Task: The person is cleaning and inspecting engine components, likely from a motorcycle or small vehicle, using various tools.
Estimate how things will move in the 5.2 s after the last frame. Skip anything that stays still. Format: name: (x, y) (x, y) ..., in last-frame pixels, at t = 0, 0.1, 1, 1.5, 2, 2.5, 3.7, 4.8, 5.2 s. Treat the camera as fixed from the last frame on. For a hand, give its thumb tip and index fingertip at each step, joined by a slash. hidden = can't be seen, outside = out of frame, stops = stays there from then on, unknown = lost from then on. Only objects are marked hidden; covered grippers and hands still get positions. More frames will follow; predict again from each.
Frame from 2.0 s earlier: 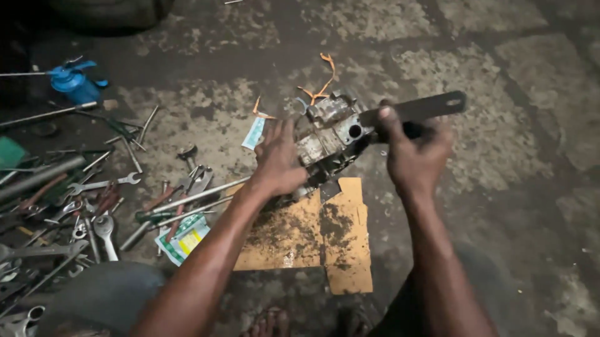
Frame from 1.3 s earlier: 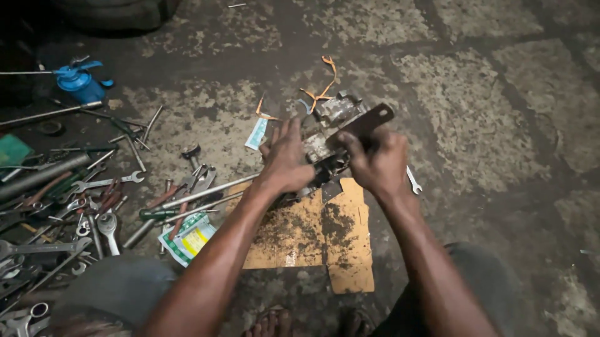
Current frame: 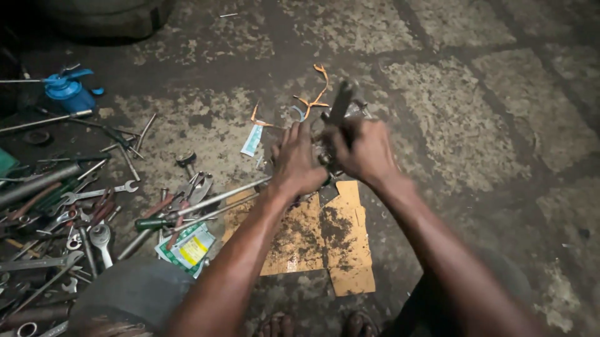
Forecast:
metal engine crankcase with long studs: (322, 161) (321, 158) (322, 156) (327, 152) (317, 151) (325, 153) (338, 156) (346, 150) (346, 151)
flat dark steel scraper blade: (338, 110) (343, 108) (342, 105) (379, 98) (334, 101) (344, 90) (394, 104) (394, 85) (366, 115)
left hand: (317, 172)/(302, 120) (326, 166)/(302, 120) (320, 162)/(301, 119) (318, 167)/(304, 119) (328, 160)/(309, 120) (321, 169)/(309, 120) (310, 183)/(315, 111) (339, 165)/(316, 116) (337, 169)/(317, 109)
right hand: (331, 131)/(332, 131) (340, 126)/(334, 126) (332, 123)/(334, 127) (365, 110)/(368, 112) (327, 119)/(329, 122) (334, 112)/(354, 114) (376, 118)/(380, 126) (381, 84)/(374, 95) (370, 102)/(376, 103)

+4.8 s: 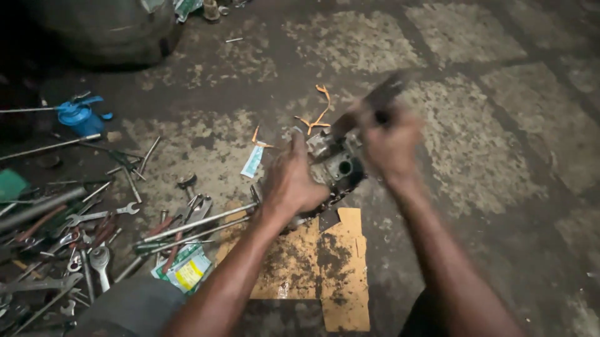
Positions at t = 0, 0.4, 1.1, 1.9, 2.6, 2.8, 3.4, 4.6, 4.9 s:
metal engine crankcase with long studs: (325, 170) (325, 171) (326, 169) (321, 171) (317, 175) (312, 176) (310, 173) (317, 173) (319, 174)
flat dark steel scraper blade: (369, 103) (345, 134) (386, 104) (359, 122) (335, 147) (332, 147) (328, 144) (343, 152) (345, 156)
left hand: (317, 186)/(294, 135) (316, 190)/(295, 128) (320, 185)/(298, 134) (314, 183)/(295, 135) (301, 194)/(292, 129) (302, 192)/(294, 131) (314, 194)/(301, 128) (316, 191)/(312, 129) (324, 189)/(318, 133)
right hand: (354, 102)/(350, 113) (347, 120)/(354, 121) (368, 110)/(367, 109) (362, 125)/(354, 125) (341, 159)/(328, 151) (328, 157)/(327, 153) (331, 164)/(325, 159) (339, 170)/(335, 164) (338, 173)/(342, 165)

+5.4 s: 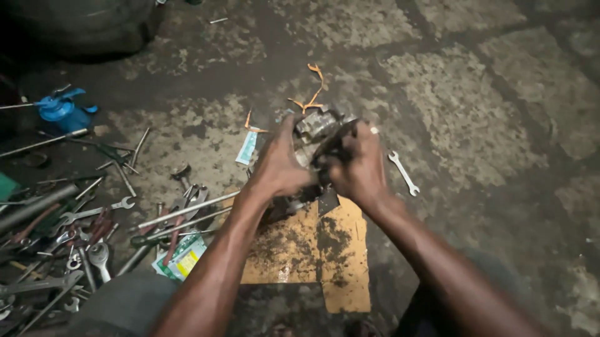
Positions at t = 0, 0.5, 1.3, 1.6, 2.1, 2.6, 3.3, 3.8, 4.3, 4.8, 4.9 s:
flat dark steel scraper blade: (336, 139) (332, 141) (363, 121) (359, 120) (356, 126) (357, 121) (356, 124) (352, 129) (357, 130) (358, 123) (364, 128)
left hand: (305, 174)/(295, 115) (307, 172)/(283, 110) (307, 168)/(281, 109) (314, 169)/(290, 111) (311, 170)/(282, 116) (318, 163)/(288, 117) (308, 171)/(290, 119) (309, 173)/(287, 119) (308, 173)/(280, 115) (308, 172)/(280, 112) (308, 172)/(290, 117)
right hand: (331, 159)/(328, 146) (338, 152)/(322, 150) (340, 142)/(345, 137) (343, 146)/(344, 141) (338, 153)/(336, 153) (336, 150)/(341, 151) (341, 154)/(346, 151) (344, 155)/(341, 157) (335, 161)/(343, 163) (340, 153)/(346, 152) (342, 154)/(348, 148)

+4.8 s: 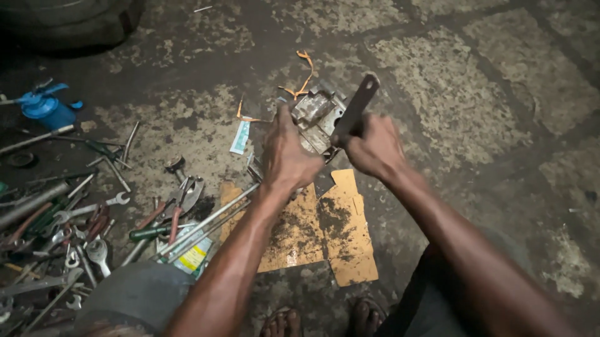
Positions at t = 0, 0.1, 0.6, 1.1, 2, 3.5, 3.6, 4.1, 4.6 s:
metal engine crankcase with long studs: (314, 139) (316, 138) (314, 135) (313, 133) (309, 132) (306, 134) (307, 135) (309, 134) (308, 128)
flat dark steel scraper blade: (355, 109) (362, 113) (385, 102) (349, 102) (353, 119) (344, 127) (345, 124) (354, 105) (317, 112)
left hand: (307, 159)/(277, 99) (307, 159)/(287, 105) (314, 157)/(279, 100) (313, 160)/(277, 100) (309, 151)/(281, 96) (310, 155)/(279, 103) (309, 157)/(281, 106) (310, 160)/(284, 105) (325, 138)/(291, 105)
right hand: (339, 139)/(344, 138) (340, 140)/(346, 134) (355, 124)/(361, 107) (339, 126)/(343, 118) (338, 130)/(331, 127) (331, 139)/(326, 130) (332, 134)/(324, 129) (333, 116)/(338, 122) (318, 121)/(320, 109)

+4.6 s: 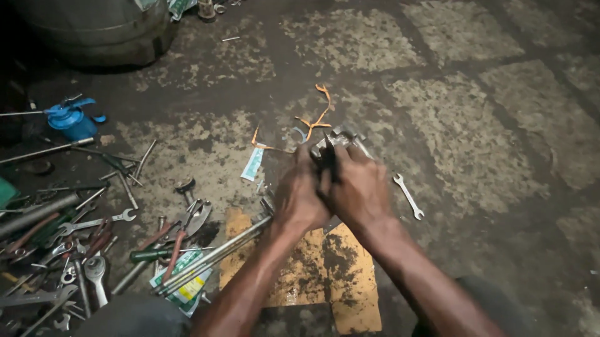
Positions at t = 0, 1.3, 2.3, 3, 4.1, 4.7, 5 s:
flat dark steel scraper blade: (329, 155) (346, 152) (337, 149) (331, 147) (333, 160) (357, 141) (353, 155)
left hand: (335, 180)/(302, 144) (335, 194)/(304, 148) (331, 190)/(299, 142) (340, 186)/(302, 141) (335, 188)/(312, 148) (318, 198)/(289, 139) (318, 196)/(292, 135)
right hand: (329, 165)/(332, 153) (335, 160)/(331, 154) (343, 166)/(327, 157) (343, 166)/(329, 156) (353, 176)/(347, 178) (334, 161)/(338, 160) (337, 160)/(333, 154)

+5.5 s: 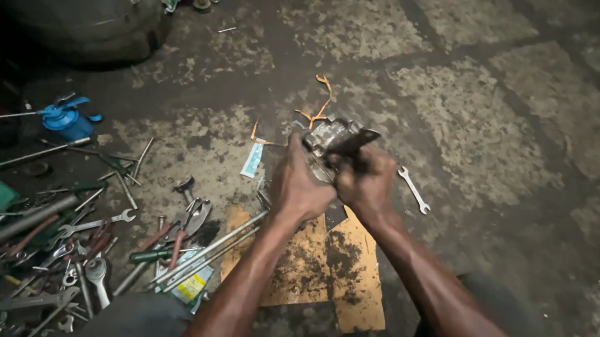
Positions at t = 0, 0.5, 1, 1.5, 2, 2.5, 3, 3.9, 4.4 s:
flat dark steel scraper blade: (352, 144) (345, 133) (339, 136) (361, 159) (356, 159) (332, 166) (329, 176) (326, 166) (332, 166)
left hand: (327, 190)/(297, 131) (332, 194)/(287, 132) (322, 192)/(290, 130) (323, 184)/(287, 124) (321, 187)/(284, 128) (330, 185)/(289, 131) (316, 186)/(288, 130) (312, 192)/(297, 131) (316, 187)/(304, 131)
right hand: (348, 156)/(334, 149) (336, 158)/(335, 154) (339, 160)/(330, 152) (356, 152)/(349, 138) (365, 158)/(368, 136) (343, 176)/(340, 165) (334, 183)/(327, 169) (337, 175)/(334, 164) (347, 175)/(343, 164)

